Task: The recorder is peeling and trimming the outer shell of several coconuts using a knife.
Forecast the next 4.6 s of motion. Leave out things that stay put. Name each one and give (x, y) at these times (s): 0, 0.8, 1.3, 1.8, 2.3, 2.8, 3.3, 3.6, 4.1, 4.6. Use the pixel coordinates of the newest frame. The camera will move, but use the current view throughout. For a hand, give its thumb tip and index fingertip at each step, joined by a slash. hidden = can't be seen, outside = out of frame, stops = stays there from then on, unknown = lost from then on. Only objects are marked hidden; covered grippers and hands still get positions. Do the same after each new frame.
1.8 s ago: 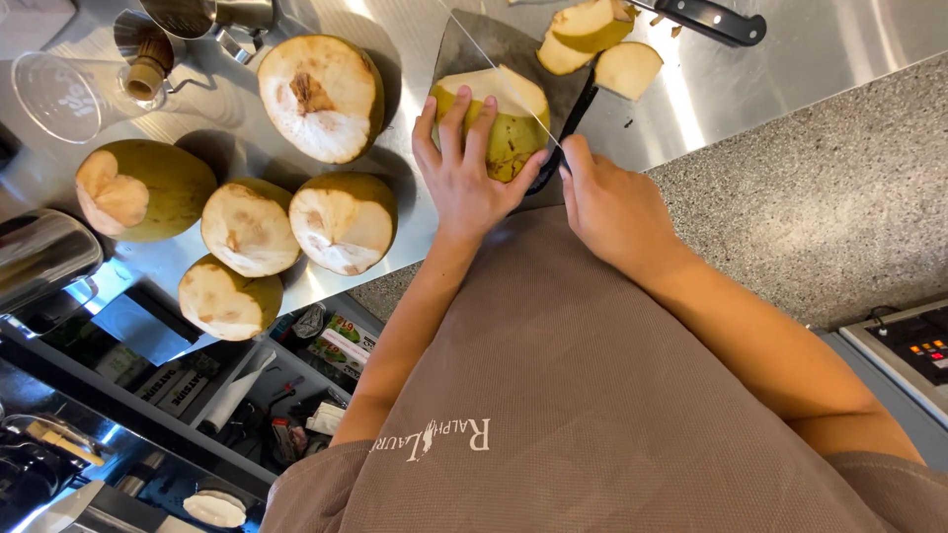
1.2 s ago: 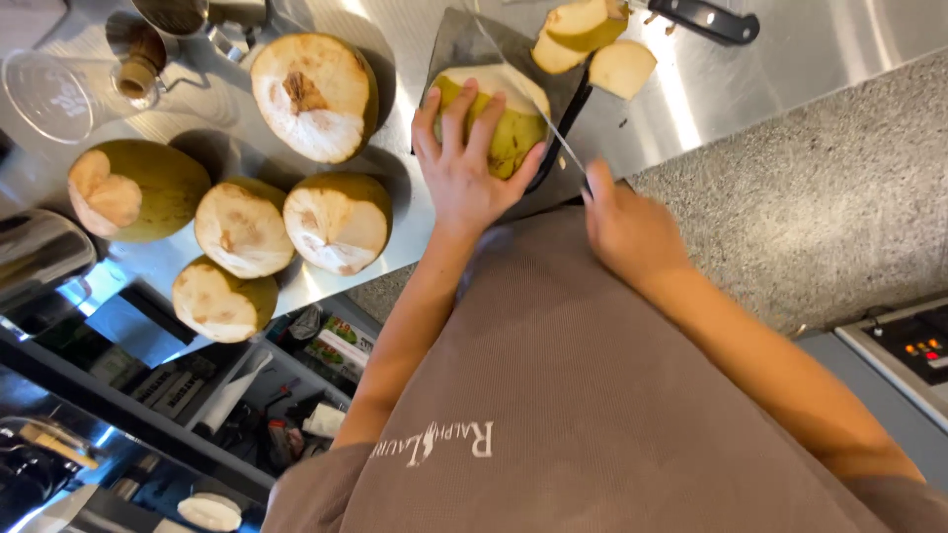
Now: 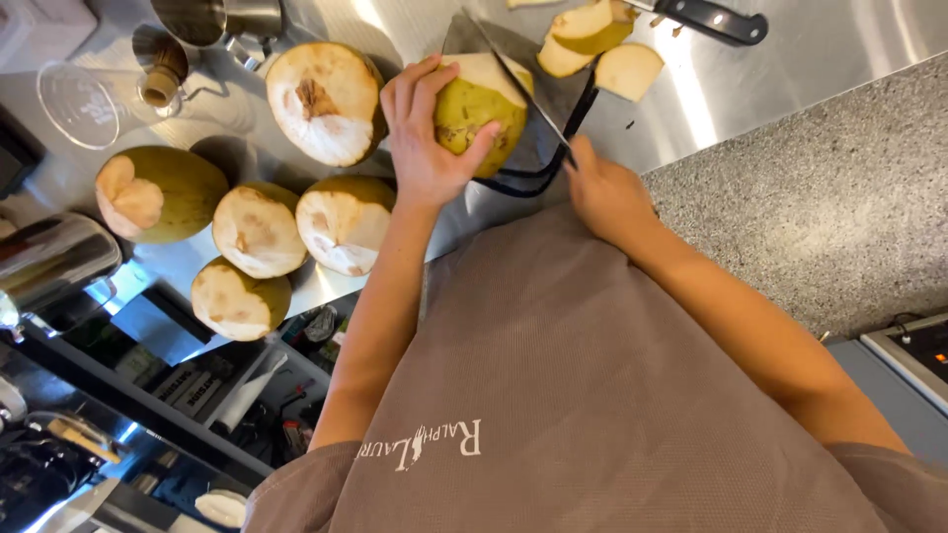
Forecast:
long knife with black handle: (533, 101) (553, 78) (535, 66) (521, 74) (525, 71) (520, 70) (517, 62) (524, 58) (516, 69) (517, 62)
left hand: (494, 123)/(451, 70) (513, 157)/(463, 84) (514, 158)/(461, 91) (520, 161)/(460, 90) (514, 157)/(456, 90) (512, 156)/(455, 87) (505, 138)/(446, 62) (514, 161)/(453, 67) (506, 157)/(450, 70) (508, 156)/(453, 66)
right hand: (566, 164)/(578, 147) (584, 159)/(594, 142) (562, 139)/(572, 119) (555, 135)/(564, 115) (553, 134)/(563, 112) (551, 130)/(560, 107) (548, 117)/(556, 92) (551, 116)/(561, 92) (553, 131)/(561, 109) (550, 127)/(561, 107)

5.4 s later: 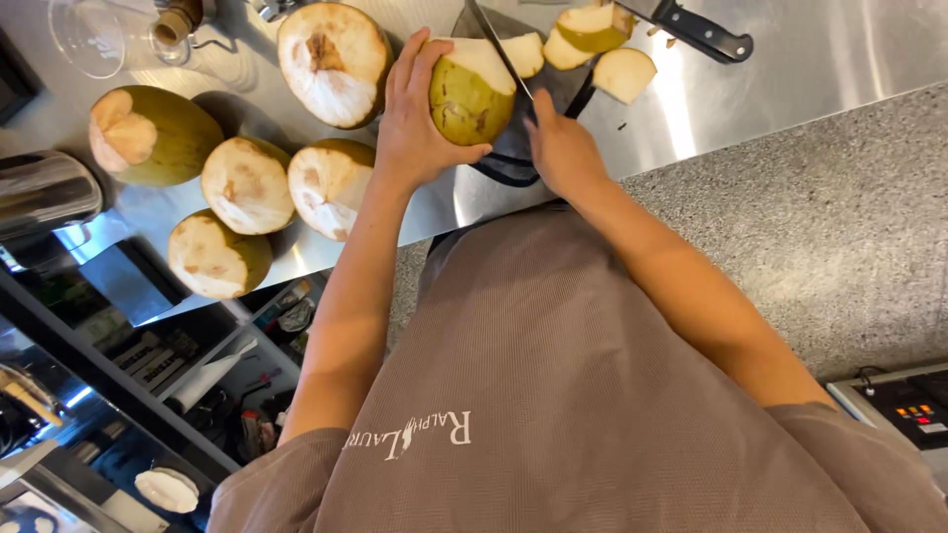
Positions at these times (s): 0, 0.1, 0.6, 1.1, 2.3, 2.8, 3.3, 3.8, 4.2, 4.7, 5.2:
green coconut with trimmed white top: (471, 92) (469, 84) (473, 94) (473, 84) (475, 132) (472, 125) (460, 120) (446, 118) (444, 118) (447, 109) (467, 109)
long knife with black handle: (504, 56) (520, 73) (504, 58) (507, 48) (550, 62) (560, 70) (488, 84) (469, 93) (468, 94) (480, 88) (516, 109)
left hand: (484, 144)/(444, 42) (483, 145)/(445, 42) (485, 147)/(448, 44) (484, 150)/(450, 46) (494, 199)/(484, 126) (490, 166)/(431, 88) (491, 148)/(439, 101) (481, 145)/(432, 100) (478, 142)/(431, 96) (480, 138)/(434, 87) (486, 132)/(443, 79)
right hand: (526, 122)/(538, 96) (544, 145)/(555, 126) (528, 122)/(541, 96) (526, 116)/(538, 93) (547, 118)/(543, 101) (561, 122)/(548, 94) (526, 172)/(535, 155) (511, 182)/(520, 168) (523, 187)/(527, 170) (521, 164)/(523, 141) (551, 178)/(560, 161)

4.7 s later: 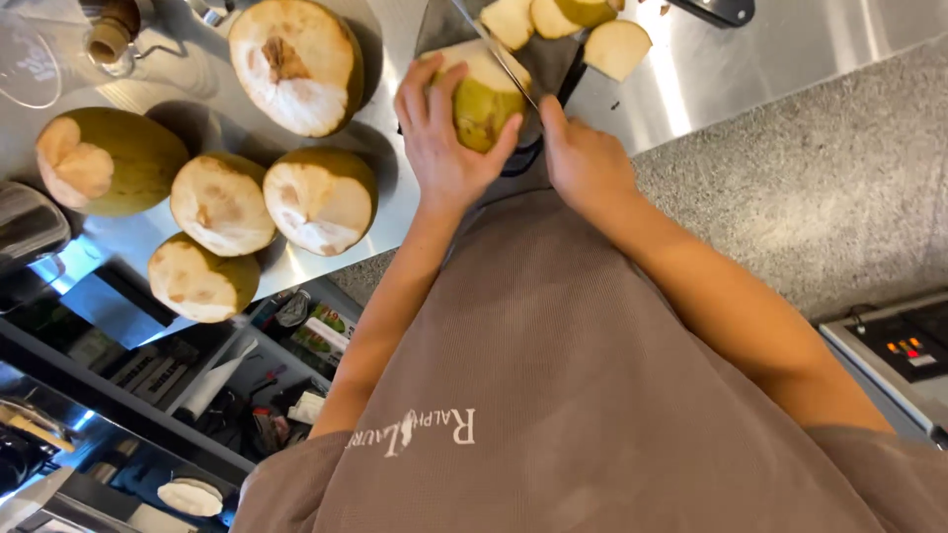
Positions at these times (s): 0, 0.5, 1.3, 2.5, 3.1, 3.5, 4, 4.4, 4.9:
green coconut with trimmed white top: (480, 95) (503, 93) (521, 101) (490, 144) (492, 155) (508, 140) (482, 155) (501, 143) (499, 141)
long knife with black handle: (505, 62) (544, 82) (543, 60) (583, 34) (571, 38) (624, 33) (835, 21) (728, 3) (576, 66)
oval coconut husk slice: hidden hidden hidden (517, 67) (563, 100) (619, 84) (813, 18) hidden hidden
left hand: (517, 123)/(466, 72) (524, 116)/(477, 62) (533, 128)/(490, 67) (515, 199)/(454, 138) (522, 207)/(464, 114) (529, 195)/(464, 98) (506, 201)/(464, 131) (542, 186)/(498, 106) (482, 175)/(446, 140)
right hand: (555, 144)/(555, 118) (586, 155)/(595, 135) (581, 139)/(592, 114) (550, 96)/(579, 46) (542, 133)/(558, 82) (585, 128)/(587, 103) (768, 42)/(808, 2) (662, 31)/outside (551, 174)/(573, 104)

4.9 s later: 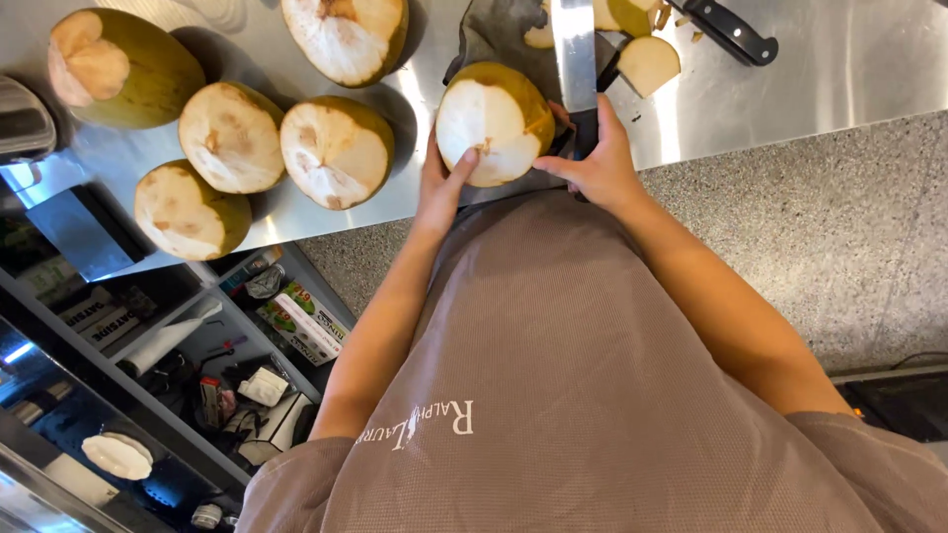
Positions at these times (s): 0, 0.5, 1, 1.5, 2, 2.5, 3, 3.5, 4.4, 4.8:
green coconut with trimmed white top: (493, 124) (480, 139) (499, 99) (470, 93) (477, 102) (475, 106) (487, 113) (495, 106) (476, 183) (471, 211)
long knife with black handle: (576, 67) (553, 74) (591, 63) (556, 55) (517, 64) (502, 77) (526, 105) (541, 125) (568, 113) (542, 129)
left hand: (471, 153)/(441, 118) (460, 163)/(409, 116) (485, 104)/(436, 52) (488, 122)/(419, 47) (499, 131)/(439, 59) (499, 129)/(441, 57) (503, 124)/(456, 55) (506, 118)/(463, 46) (490, 241)/(438, 177) (489, 261)/(445, 195)
right hand: (536, 164)/(567, 103) (528, 190)/(548, 106) (542, 136)/(577, 101) (546, 107)/(553, 76) (552, 160)/(565, 148) (540, 168)/(546, 152) (540, 164)/(548, 150) (561, 199)/(573, 189) (541, 187)/(560, 151) (526, 203)/(541, 168)

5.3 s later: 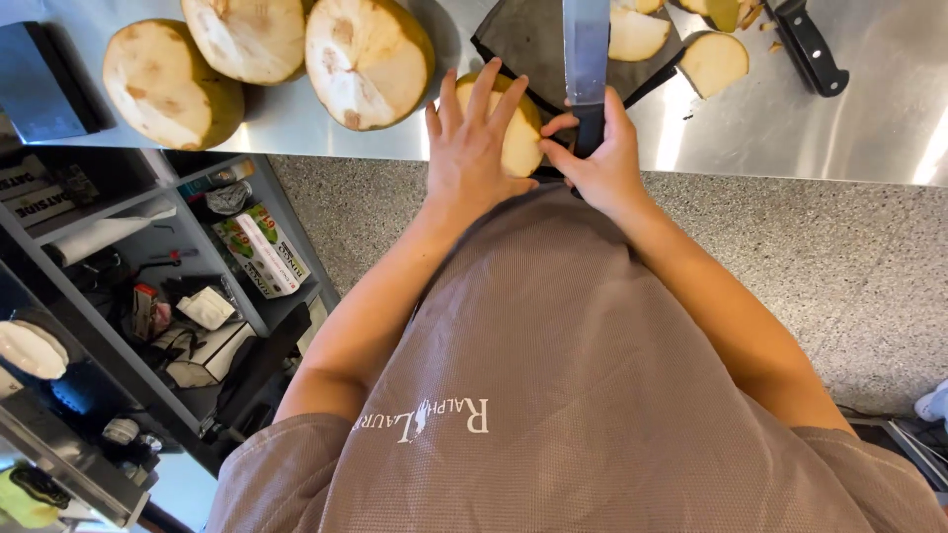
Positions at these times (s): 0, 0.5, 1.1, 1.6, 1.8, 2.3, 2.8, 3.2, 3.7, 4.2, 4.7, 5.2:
green coconut with trimmed white top: (495, 127) (486, 127) (494, 127) (510, 123) (509, 132) (292, 43) outside outside outside outside stops
long knife with black handle: (585, 62) (662, 53) (792, 53) outside outside outside outside outside outside outside outside outside
green coconut with tan tip: outside outside outside outside outside outside outside outside outside outside outside (192, 142)
left hand: (527, 189)/(522, 76) (509, 193)/(511, 89) (511, 199)/(506, 103) (489, 150)/(477, 125) (498, 147)/(476, 129) (306, 89)/(268, 46) outside/(20, 56) (83, 31)/(109, 27) (80, 33)/(55, 16) outside outside (179, 120)/(237, 80)
right hand: (542, 145)/(571, 104) (612, 107)/(635, 80) (744, 48)/(794, 19) (582, 135)/(608, 124) (583, 137)/(609, 128) (434, 40)/(466, 36) outside/(211, 0) outside/(186, 0) outside outside outside (320, 118)/(356, 128)

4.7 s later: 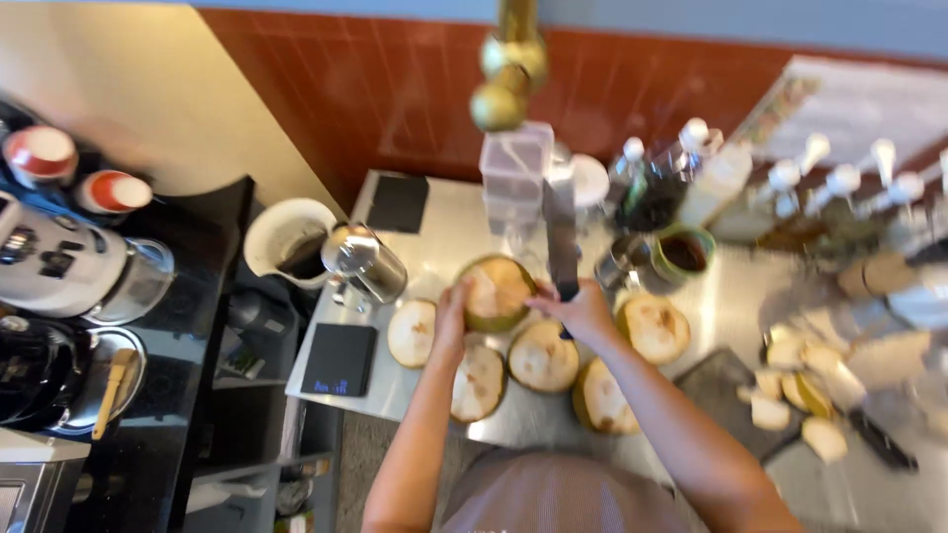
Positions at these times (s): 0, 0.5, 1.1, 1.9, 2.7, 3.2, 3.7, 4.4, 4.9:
long knife with black handle: (561, 237) (812, 349) (782, 409) (784, 415) (759, 324) (880, 361) (785, 319) (754, 318) (803, 374)
green coconut with tan tip: (495, 293) (611, 398) (774, 410) (724, 398) (726, 406) (718, 402) (723, 394) (728, 392) (747, 378)
small coconut husk piece: (769, 412) (769, 412) (769, 412) (769, 412) (708, 374) hidden hidden hidden hidden
left hand: (464, 284)/(458, 282) (548, 381)/(574, 367) (718, 379)/(727, 384) (678, 384)/(675, 386) (678, 389)/(674, 391) (672, 387)/(670, 390) (676, 377)/(676, 383) (699, 366)/(678, 381) (732, 373)/(693, 331)
right hand: (531, 303)/(558, 306) (707, 410)/(714, 424) (811, 459)/(821, 460) (810, 451)/(825, 454) (763, 383)/(779, 373) (831, 384)/(859, 380) (779, 361)/(798, 354) (762, 360)/(771, 345) (794, 415)/(784, 406)

